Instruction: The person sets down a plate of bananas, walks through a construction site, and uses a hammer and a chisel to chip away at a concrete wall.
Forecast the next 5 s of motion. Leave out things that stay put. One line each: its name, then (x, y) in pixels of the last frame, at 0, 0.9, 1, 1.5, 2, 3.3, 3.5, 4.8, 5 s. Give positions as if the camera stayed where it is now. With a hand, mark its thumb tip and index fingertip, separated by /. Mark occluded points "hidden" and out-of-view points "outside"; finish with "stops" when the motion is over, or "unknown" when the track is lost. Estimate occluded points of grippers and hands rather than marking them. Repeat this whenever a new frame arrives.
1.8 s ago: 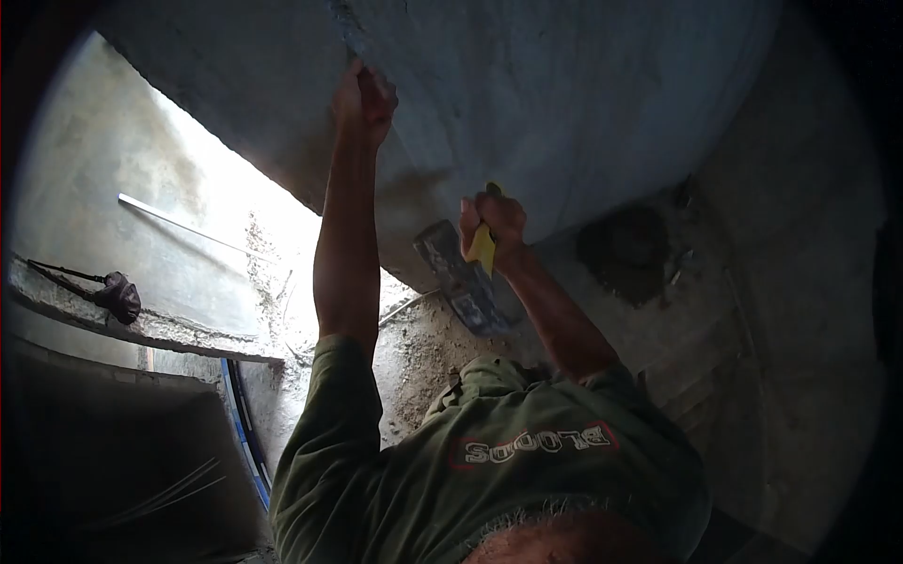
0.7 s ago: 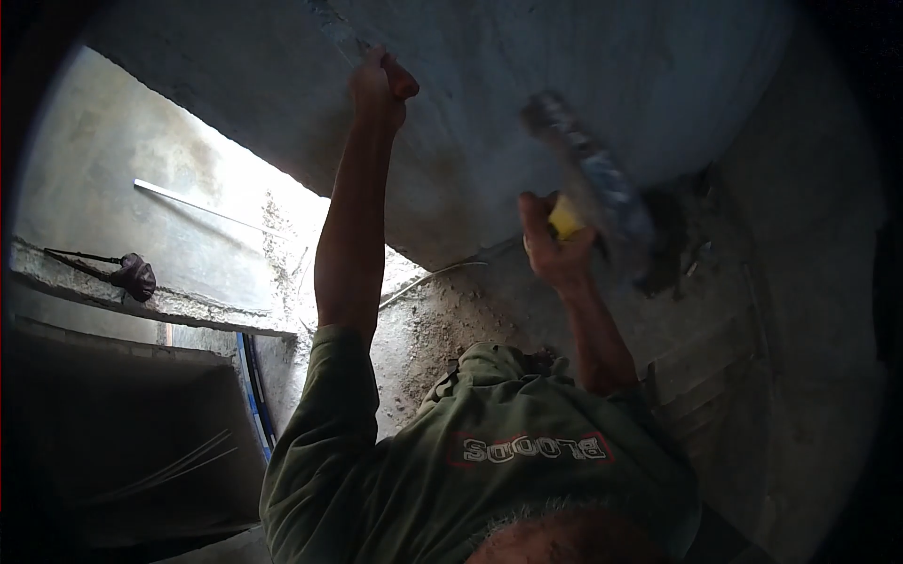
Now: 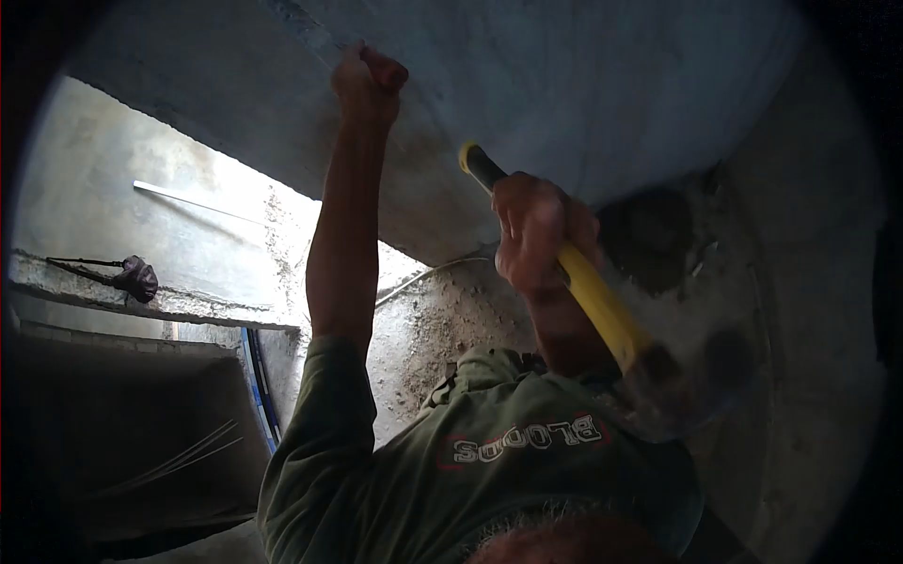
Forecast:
yellow-handled claw hammer: (590, 289) (447, 167) (447, 175) (487, 242) (382, 357) (381, 248) (399, 186) (403, 267) (367, 202)
red-handled chisel: (372, 59) (357, 66) (359, 69) (354, 91) (332, 80) (331, 83) (331, 84) (311, 89) (309, 84)
left hand: (362, 40)/(368, 51) (349, 47)/(360, 55) (347, 48)/(360, 56) (356, 64)/(368, 74) (319, 60)/(336, 63) (320, 61)/(329, 71) (321, 62)/(330, 75) (310, 60)/(324, 69) (305, 59)/(315, 69)
right hand: (512, 199)/(496, 198) (437, 189)/(453, 183) (441, 187)/(458, 185) (455, 231)/(457, 232) (359, 274)/(367, 274) (374, 212)/(388, 221) (415, 194)/(414, 196) (389, 208)/(399, 213) (382, 190)/(396, 202)

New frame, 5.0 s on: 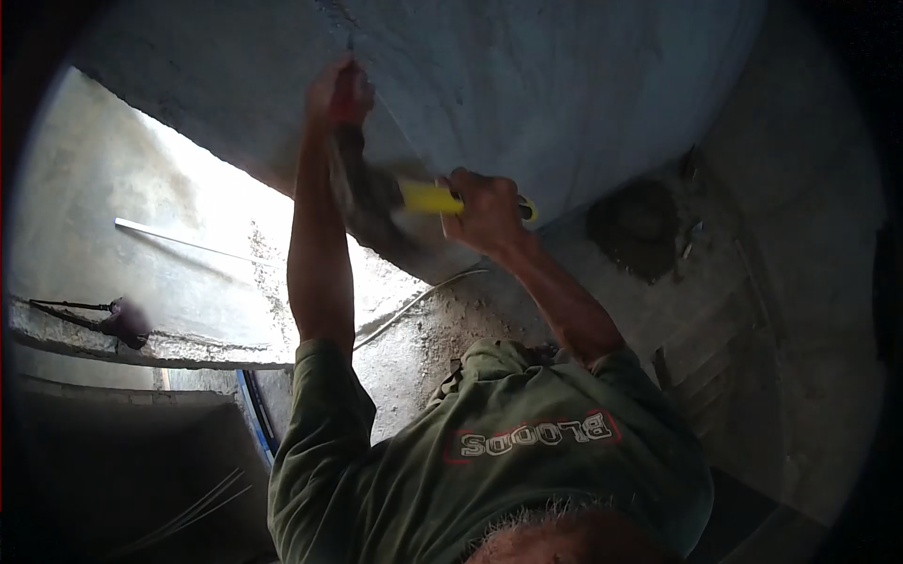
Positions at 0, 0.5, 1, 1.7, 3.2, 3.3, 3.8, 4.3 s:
yellow-handled claw hammer: (427, 197) (472, 232) (527, 178) (520, 160) (545, 236) (576, 245) (458, 239) (507, 321)
red-handled chisel: (347, 79) (363, 71) (388, 80) (378, 51) (363, 102) (365, 99) (368, 79) (365, 76)
left hand: (344, 52)/(355, 64) (360, 47)/(370, 56) (380, 52)/(389, 67) (367, 33)/(374, 43) (358, 77)/(367, 88) (355, 74)/(364, 82) (358, 58)/(359, 81) (348, 57)/(354, 65)
right hand: (443, 184)/(461, 195) (453, 181)/(465, 184) (509, 193)/(514, 206) (503, 155)/(501, 167) (511, 230)/(514, 215) (524, 223)/(528, 216) (449, 224)/(453, 226) (443, 232)/(458, 240)

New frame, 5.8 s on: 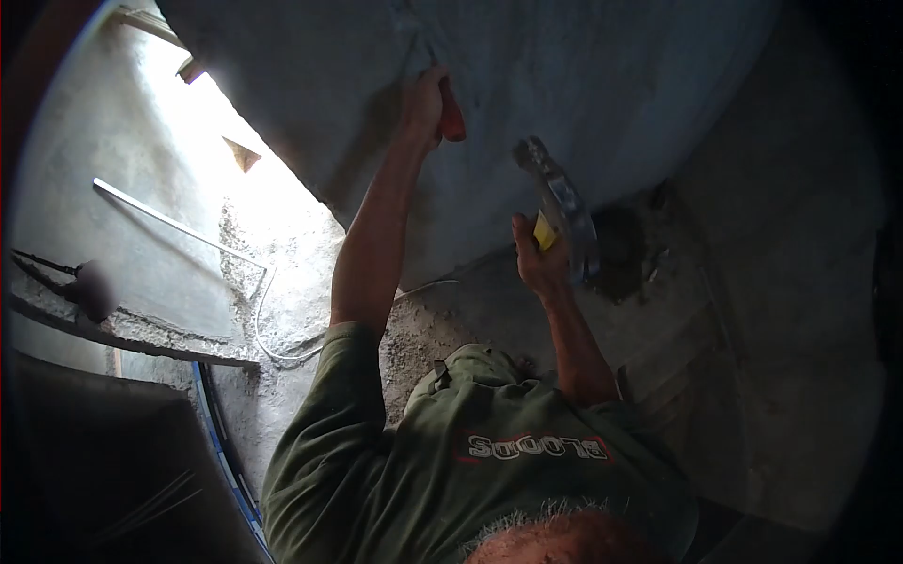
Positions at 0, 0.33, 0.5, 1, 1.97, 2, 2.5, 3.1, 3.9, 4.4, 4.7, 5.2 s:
yellow-handled claw hammer: (546, 230) (573, 235) (608, 222) (556, 168) (568, 159) (587, 164) (593, 166) (572, 196) (481, 188) (501, 210) (514, 174) (543, 206)
red-handled chisel: (444, 90) (448, 76) (448, 69) (451, 52) (465, 49) (468, 53) (464, 61) (455, 96) (423, 70) (433, 65) (437, 62) (442, 60)
left hand: (444, 66)/(448, 75) (444, 52)/(449, 61) (443, 44)/(448, 52) (440, 34)/(441, 48) (449, 28)/(456, 41) (450, 29)/(458, 42) (450, 36)/(464, 50) (453, 66)/(459, 83) (429, 43)/(432, 57) (438, 38)/(441, 50) stops
right hand: (512, 223)/(515, 215) (538, 229)/(539, 227) (577, 212)/(580, 219) (543, 173)/(542, 177) (552, 151)/(556, 165) (568, 153)/(569, 168) (574, 155)/(572, 168) (547, 191)/(553, 205) (485, 192)/(495, 198) (502, 188)/(514, 195) (507, 178)/(518, 179) (520, 179)/(526, 175)

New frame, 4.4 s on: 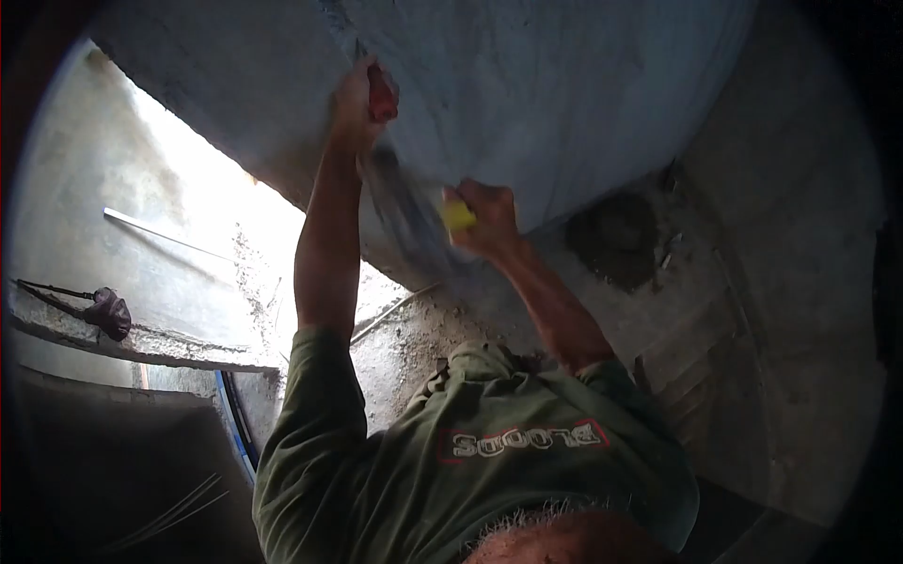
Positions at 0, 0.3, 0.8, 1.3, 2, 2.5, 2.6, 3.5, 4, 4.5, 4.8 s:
yellow-handled claw hammer: (454, 214) (470, 175) (505, 204) (532, 207) (574, 199) (485, 168) (504, 176) (483, 211) (517, 242) (570, 305) (494, 241)
red-handled chisel: (375, 78) (382, 73) (387, 70) (400, 115) (397, 62) (388, 69) (382, 70) (364, 86) (365, 128) (361, 104) (352, 92)
left hand: (376, 50)/(380, 61) (380, 47)/(385, 56) (382, 47)/(389, 56) (398, 80)/(401, 96) (379, 43)/(392, 54) (372, 49)/(386, 56) (371, 55)/(384, 62) (354, 60)/(366, 68) (364, 99)/(373, 110) (357, 77)/(363, 87) (348, 68)/(351, 77)
right hand: (454, 192)/(465, 198) (464, 179)/(475, 179) (477, 179)/(484, 174) (510, 210)/(516, 217) (515, 152)/(511, 176) (481, 163)/(491, 170) (479, 168)/(492, 169) (459, 170)/(471, 177) (505, 252)/(514, 263) (510, 226)/(516, 239) (470, 248)/(480, 261)

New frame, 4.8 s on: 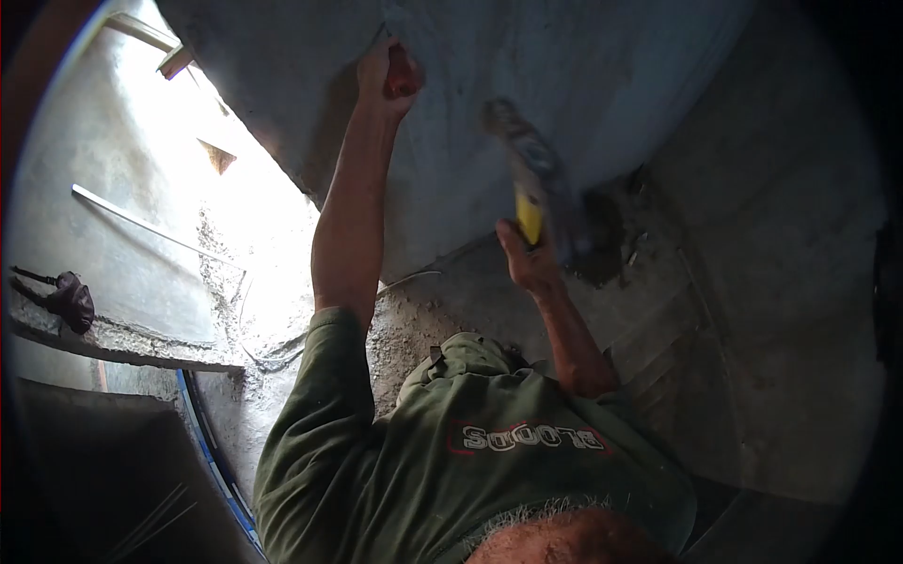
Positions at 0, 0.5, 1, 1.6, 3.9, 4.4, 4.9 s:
yellow-handled claw hammer: (529, 214) (467, 172) (506, 189) (533, 208) (761, 194) (763, 193) (765, 176)
red-handled chisel: (397, 59) (399, 52) (406, 51) (455, 81) (456, 37) stops
left hand: (397, 35)/(399, 44) (395, 34)/(397, 42) (398, 26)/(400, 29) (452, 53)/(457, 64) (445, 22)/(449, 23) stops
right hand: (507, 220)/(513, 233) (480, 176)/(490, 191) (488, 170)/(496, 182) (511, 221)/(517, 234) (744, 163)/(723, 163) (711, 145)/(704, 145) (715, 137)/(700, 141)

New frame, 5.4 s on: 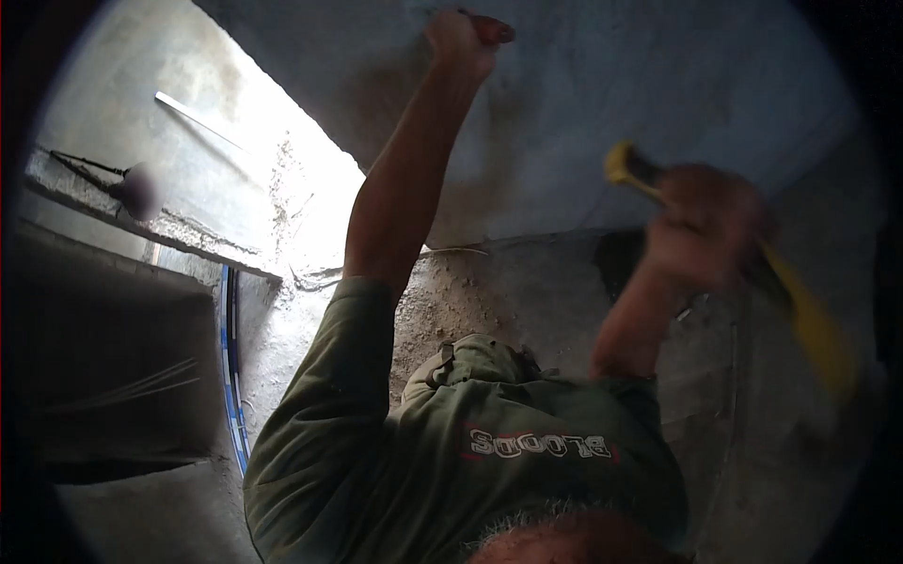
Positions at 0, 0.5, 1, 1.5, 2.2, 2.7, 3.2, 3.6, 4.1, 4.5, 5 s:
yellow-handled claw hammer: (783, 279) (657, 193) (640, 249) (524, 265) (485, 181) (519, 181) (497, 233) (452, 224) (452, 166) (417, 370) (361, 355)
red-handled chisel: (478, 24) (476, 27) (505, 49) (445, 55) (427, 50) (436, 57) (415, 42) (431, 32) stops
left hand: (461, 7)/(460, 13) (463, 8)/(476, 14) (496, 22)/(507, 30) (443, 24)/(451, 36) (428, 22)/(431, 31) (432, 26)/(440, 35) (412, 18)/(418, 27) (422, 18)/(420, 30) (422, 18)/(423, 32) (416, 12)/(419, 23) (416, 9)/(419, 20)
right hand: (698, 177)/(676, 190) (601, 187)/(611, 204) (586, 232)/(591, 255) (491, 240)/(497, 265) (480, 187)/(488, 195) (488, 185)/(495, 205) (469, 215)/(479, 223) (440, 196)/(449, 204) (441, 194)/(452, 207) (419, 259)/(411, 240) (360, 262)/(372, 264)

